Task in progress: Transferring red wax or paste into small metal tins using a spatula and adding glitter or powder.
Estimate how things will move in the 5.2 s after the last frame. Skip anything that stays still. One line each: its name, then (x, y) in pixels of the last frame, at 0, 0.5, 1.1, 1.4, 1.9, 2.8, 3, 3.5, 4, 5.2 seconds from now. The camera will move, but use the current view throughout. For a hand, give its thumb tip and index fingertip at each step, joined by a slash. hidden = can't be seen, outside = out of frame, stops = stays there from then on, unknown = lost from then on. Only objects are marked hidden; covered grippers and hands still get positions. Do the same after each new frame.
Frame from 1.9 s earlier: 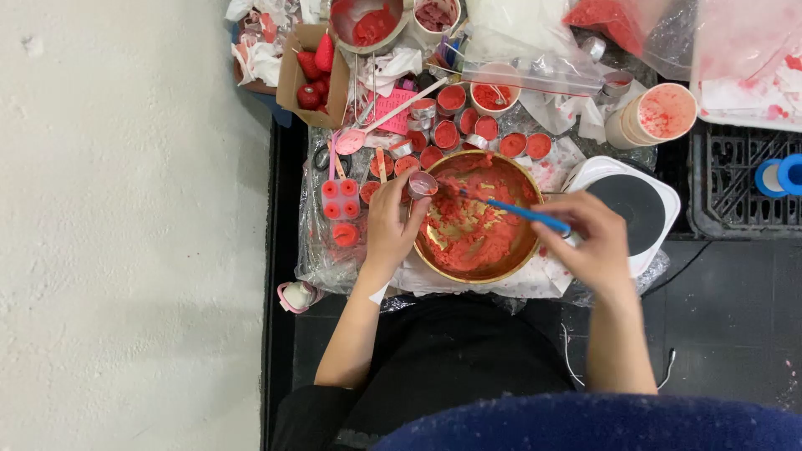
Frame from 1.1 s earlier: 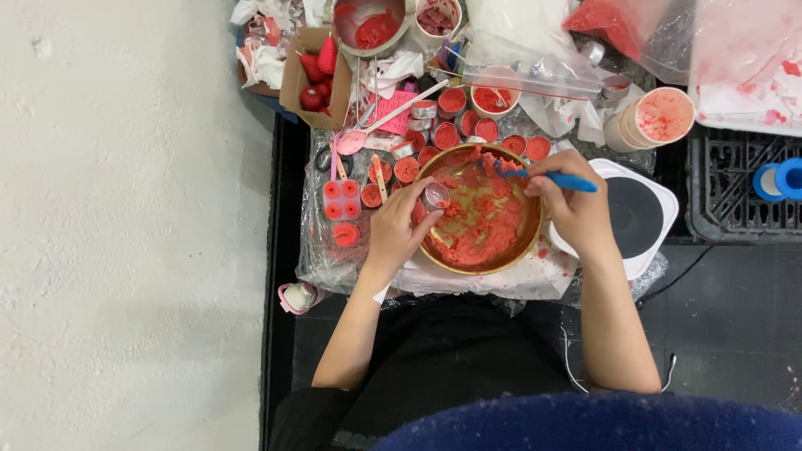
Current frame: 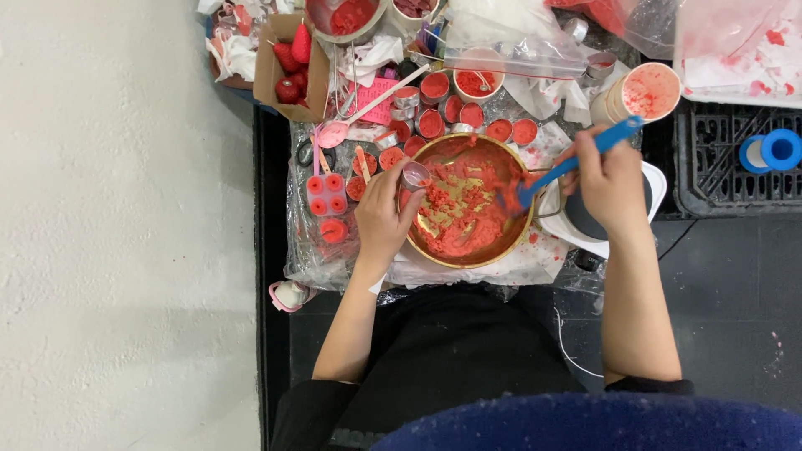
blue silicone spatula: (564, 168) (563, 183) (521, 204) (522, 200) (571, 207) (579, 213) (544, 215) (530, 232) (500, 234) (501, 224)
small round metal tin: (415, 175) (412, 174) (412, 175) (415, 178) (440, 195) (445, 183) (452, 187) (434, 173) (438, 176) (453, 181)
left hand: (425, 190)/(405, 159) (424, 188)/(403, 158) (422, 187)/(401, 157) (425, 194)/(401, 159) (451, 218)/(434, 181) (445, 204)/(433, 173) (458, 207)/(444, 175) (441, 189)/(420, 166) (446, 192)/(427, 164) (463, 201)/(441, 172)
right hand: (581, 136)/(573, 154) (577, 158)/(571, 168) (523, 187)/(519, 191) (538, 179)/(524, 189) (604, 200)/(593, 199) (627, 225)/(613, 221) (574, 246)/(573, 230) (559, 259)/(554, 249) (513, 264)/(511, 255) (511, 254)/(506, 247)

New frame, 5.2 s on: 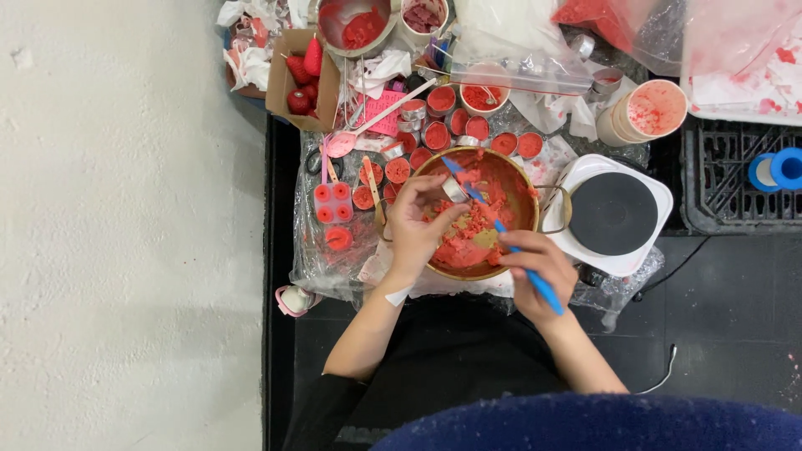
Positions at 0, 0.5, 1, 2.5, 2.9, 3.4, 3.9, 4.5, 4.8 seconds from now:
blue silicone spatula: (501, 232) (542, 237) (499, 250) (565, 223) (514, 258) (540, 206) (505, 197) (540, 210) (514, 236)
small round metal tin: (455, 189) (433, 174) (443, 187) (446, 202) (440, 196) (426, 191) (423, 189) (419, 184) (442, 186)
left hand: (465, 208)/(444, 180) (439, 193)/(420, 168) (447, 208)/(433, 180) (445, 220)/(440, 184) (446, 214)/(433, 188) (426, 210)/(416, 172) (422, 208)/(411, 173) (424, 202)/(413, 169) (446, 203)/(434, 170)
right hand: (510, 261)/(506, 254) (561, 264)/(553, 260) (496, 289)/(501, 276) (619, 241)/(605, 236) (537, 297)/(525, 283) (553, 204)/(551, 201) (522, 193)/(518, 193) (575, 215)/(565, 212) (529, 255)/(525, 250)

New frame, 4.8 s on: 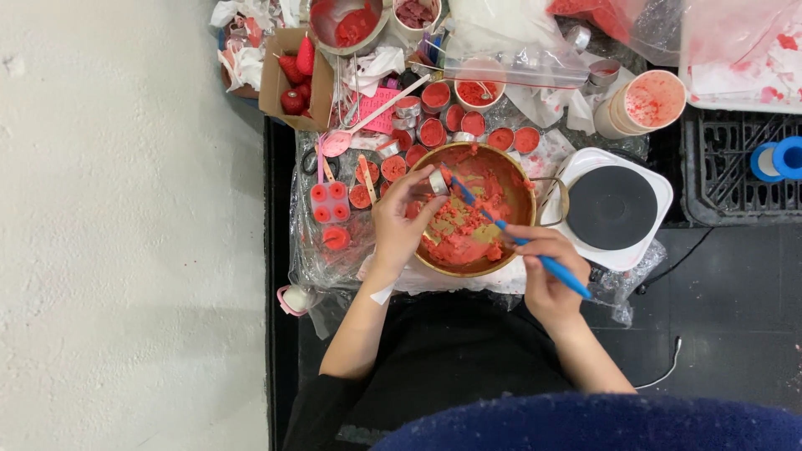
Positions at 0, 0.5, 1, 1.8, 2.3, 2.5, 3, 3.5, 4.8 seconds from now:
blue silicone spatula: (511, 233) (540, 227) (515, 237) (506, 254) (503, 256) (508, 256) (520, 247) (525, 222) (471, 234)
small round metal tin: (439, 183) (435, 185) (430, 186) (434, 189) (432, 191) (440, 194) (452, 200) (436, 194) (439, 228)
wooden craft stick: (368, 182) (368, 182) (368, 182) (368, 182) (368, 182) (368, 182) (368, 182) (368, 182) (370, 198)
left hand: (443, 200)/(431, 167) (430, 197)/(429, 168) (426, 195)/(429, 170) (433, 205)/(425, 179) (437, 211)/(422, 184) (444, 210)/(434, 193) (441, 217)/(456, 202) (433, 212)/(426, 175) (447, 245)/(431, 215)
right hand: (526, 252)/(523, 247) (572, 261)/(556, 247) (552, 285)/(527, 264) (525, 312)/(509, 283) (549, 313)/(512, 286) (557, 304)/(512, 281) (586, 270)/(528, 267) (567, 253)/(531, 246) (379, 174)/(370, 172)

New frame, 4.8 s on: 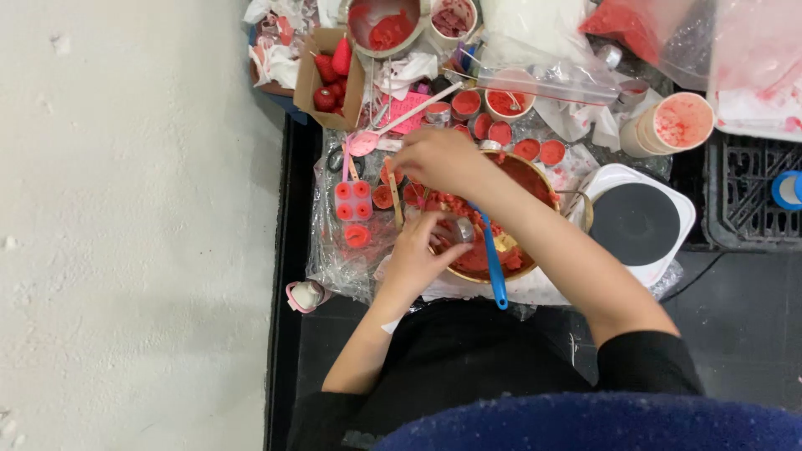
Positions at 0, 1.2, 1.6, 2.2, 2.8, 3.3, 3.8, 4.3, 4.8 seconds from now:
small round metal tin: (460, 231) (459, 205) (455, 201) (454, 205) (460, 201) (461, 205) (462, 194) stops
wooden craft stick: (395, 197) (504, 214) (518, 208) (513, 211) (499, 202) (502, 198) (504, 196) (506, 200) (493, 211)
left hand: (467, 248)/(453, 217) (460, 222)/(451, 193) (453, 220)/(447, 187) (446, 217)/(448, 189) (455, 215)/(454, 186) (438, 202)/(464, 196) (452, 205)/(451, 179) (467, 218)/(447, 193) (469, 217)/(449, 198)
right hand: (404, 175)/(395, 172) (532, 218)/(527, 207) (521, 216)/(526, 204) (519, 209)/(517, 204) (514, 200)/(509, 190) (495, 202)/(495, 190) (499, 207)/(498, 197) (502, 210)/(502, 203) (490, 214)/(492, 202)

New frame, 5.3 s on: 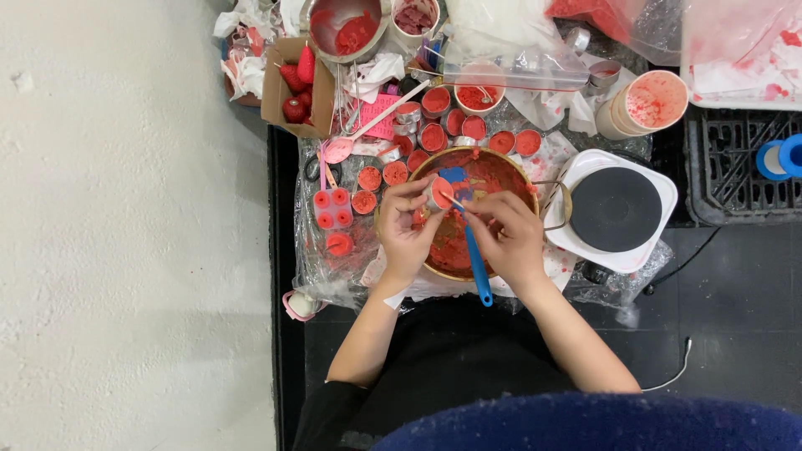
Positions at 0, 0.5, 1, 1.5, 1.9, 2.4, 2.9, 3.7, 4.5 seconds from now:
small round metal tin: (439, 194) (439, 191) (444, 201) (436, 196) (437, 198) (433, 196) (438, 204) (433, 200) (422, 202)
wooden craft stick: (466, 210) (474, 213) (477, 199) (467, 221) (469, 206) (462, 224) (476, 202) (466, 226) (496, 202)
left hand: (447, 208)/(421, 203) (438, 202)/(435, 204) (435, 214)/(436, 182) (436, 213)/(427, 181) (440, 219)/(423, 194) (433, 215)/(436, 209) (431, 221)/(426, 188) (435, 222)/(424, 185) (415, 217)/(412, 188)
right hand: (469, 214)/(468, 203) (479, 221)/(475, 218) (479, 204)/(481, 194) (467, 225)/(468, 217) (470, 213)/(472, 206) (468, 233)/(467, 232) (479, 207)/(482, 198) (468, 234)/(467, 226) (489, 203)/(499, 203)

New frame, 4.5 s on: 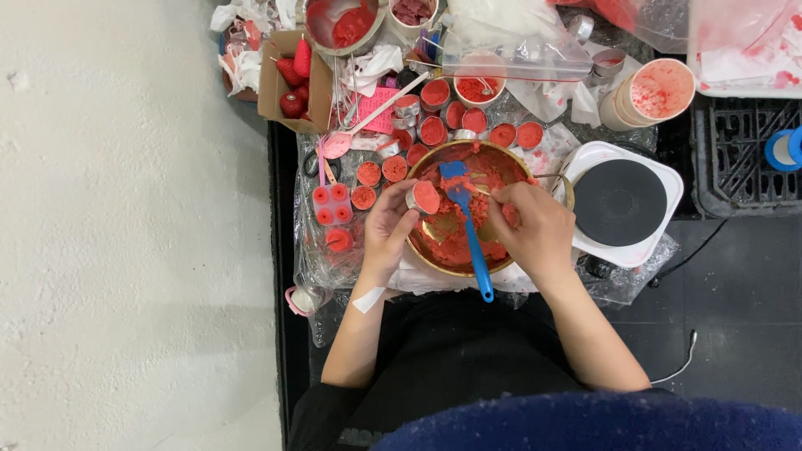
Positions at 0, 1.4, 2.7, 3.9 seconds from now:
small round metal tin: (424, 197) (444, 207) (447, 204) (443, 212)
wooden craft stick: (499, 197) (474, 201) (477, 226) (479, 219)
left hand: (417, 212)/(413, 183) (428, 212)/(438, 192) (453, 222)/(435, 190) (437, 226)/(439, 190)
right hand: (492, 199)/(502, 198) (480, 212)/(472, 197) (479, 230)/(472, 220) (481, 225)/(475, 211)

